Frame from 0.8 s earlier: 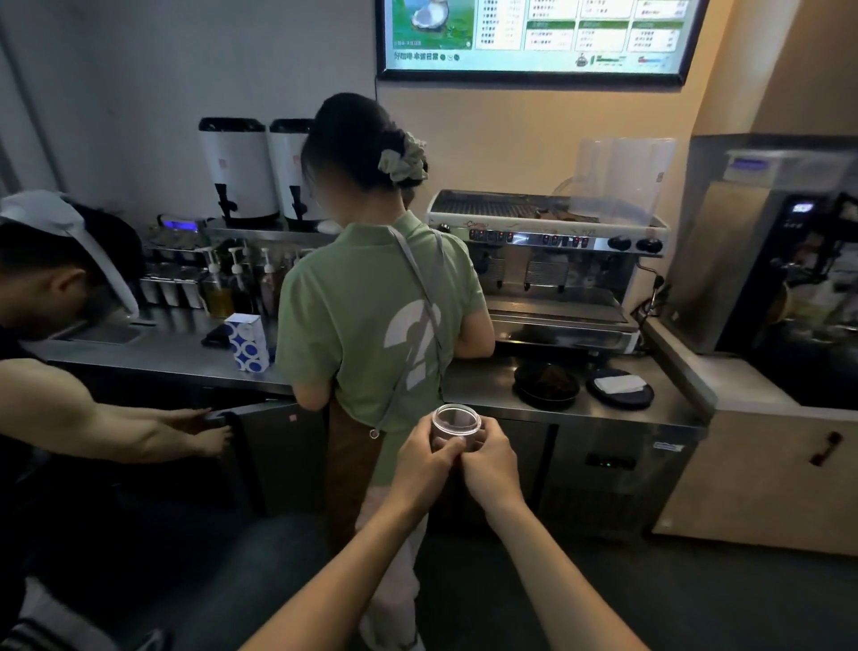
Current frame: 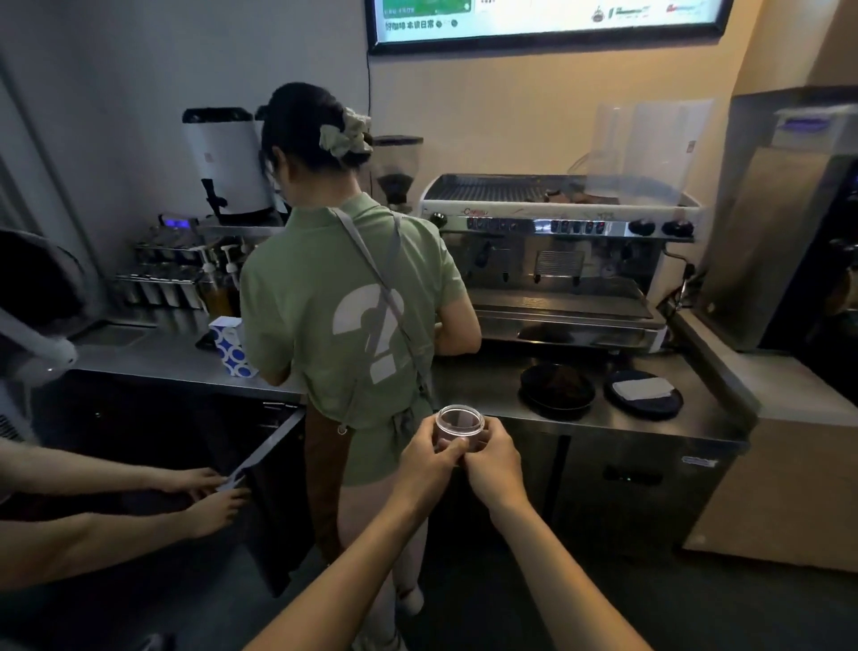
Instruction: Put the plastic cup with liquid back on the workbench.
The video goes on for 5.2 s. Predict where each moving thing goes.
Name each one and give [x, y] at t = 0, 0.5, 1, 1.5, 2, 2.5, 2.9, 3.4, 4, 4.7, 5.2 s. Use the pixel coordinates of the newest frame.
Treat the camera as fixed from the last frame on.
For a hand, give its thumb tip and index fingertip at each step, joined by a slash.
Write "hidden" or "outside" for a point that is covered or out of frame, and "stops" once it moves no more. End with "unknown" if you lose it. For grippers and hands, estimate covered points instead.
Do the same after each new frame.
small clear plastic cup: [459, 428] [527, 388] [560, 382] [593, 360] [589, 331] [592, 302] [590, 287] [544, 281] [451, 256] [394, 222] [373, 210]
left hand: [468, 443]/[460, 421] [543, 400]/[527, 384] [572, 395]/[558, 380] [598, 372]/[594, 354] [595, 340]/[585, 325] [615, 303]/[590, 301] [605, 293]/[586, 286] [555, 286]/[537, 278] [461, 257]/[448, 256] [402, 223]/[396, 222] [381, 209]/[368, 210]
right hand: [445, 447]/[461, 422] [512, 404]/[525, 386] [549, 398]/[559, 380] [579, 373]/[591, 356] [576, 340]/[590, 328] [585, 315]/[590, 303] [587, 301]/[590, 286] [545, 290]/[545, 276] [458, 268]/[454, 256] [399, 232]/[396, 221] [379, 217]/[377, 208]

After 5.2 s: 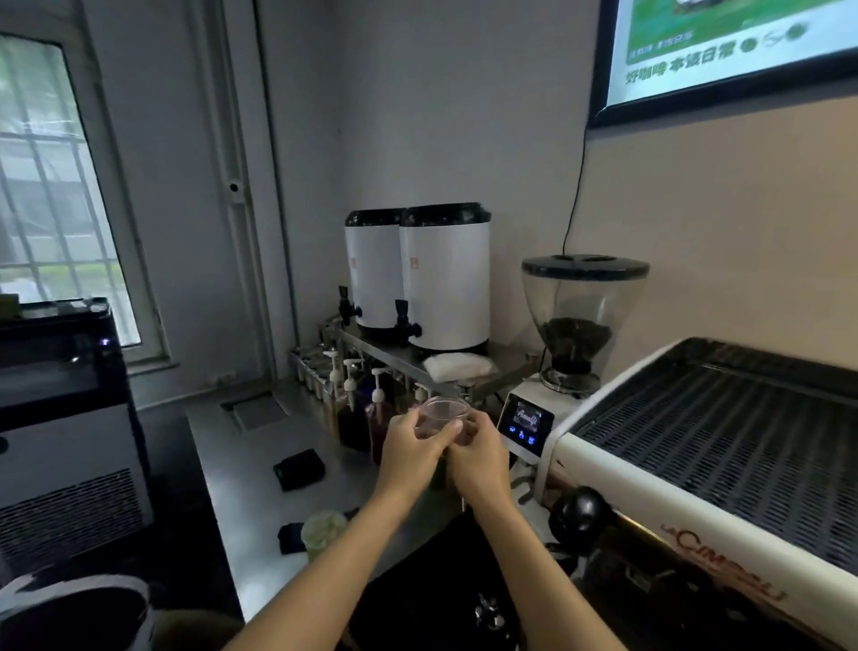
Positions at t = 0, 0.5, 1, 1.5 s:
small clear plastic cup: [444, 417] [452, 349] [480, 333] [498, 336]
left hand: [458, 421]/[443, 409] [458, 353]/[454, 352] [480, 334]/[482, 328] [490, 339]/[494, 342]
right hand: [449, 435]/[449, 417] [451, 358]/[463, 343] [484, 342]/[485, 336] [508, 345]/[500, 344]

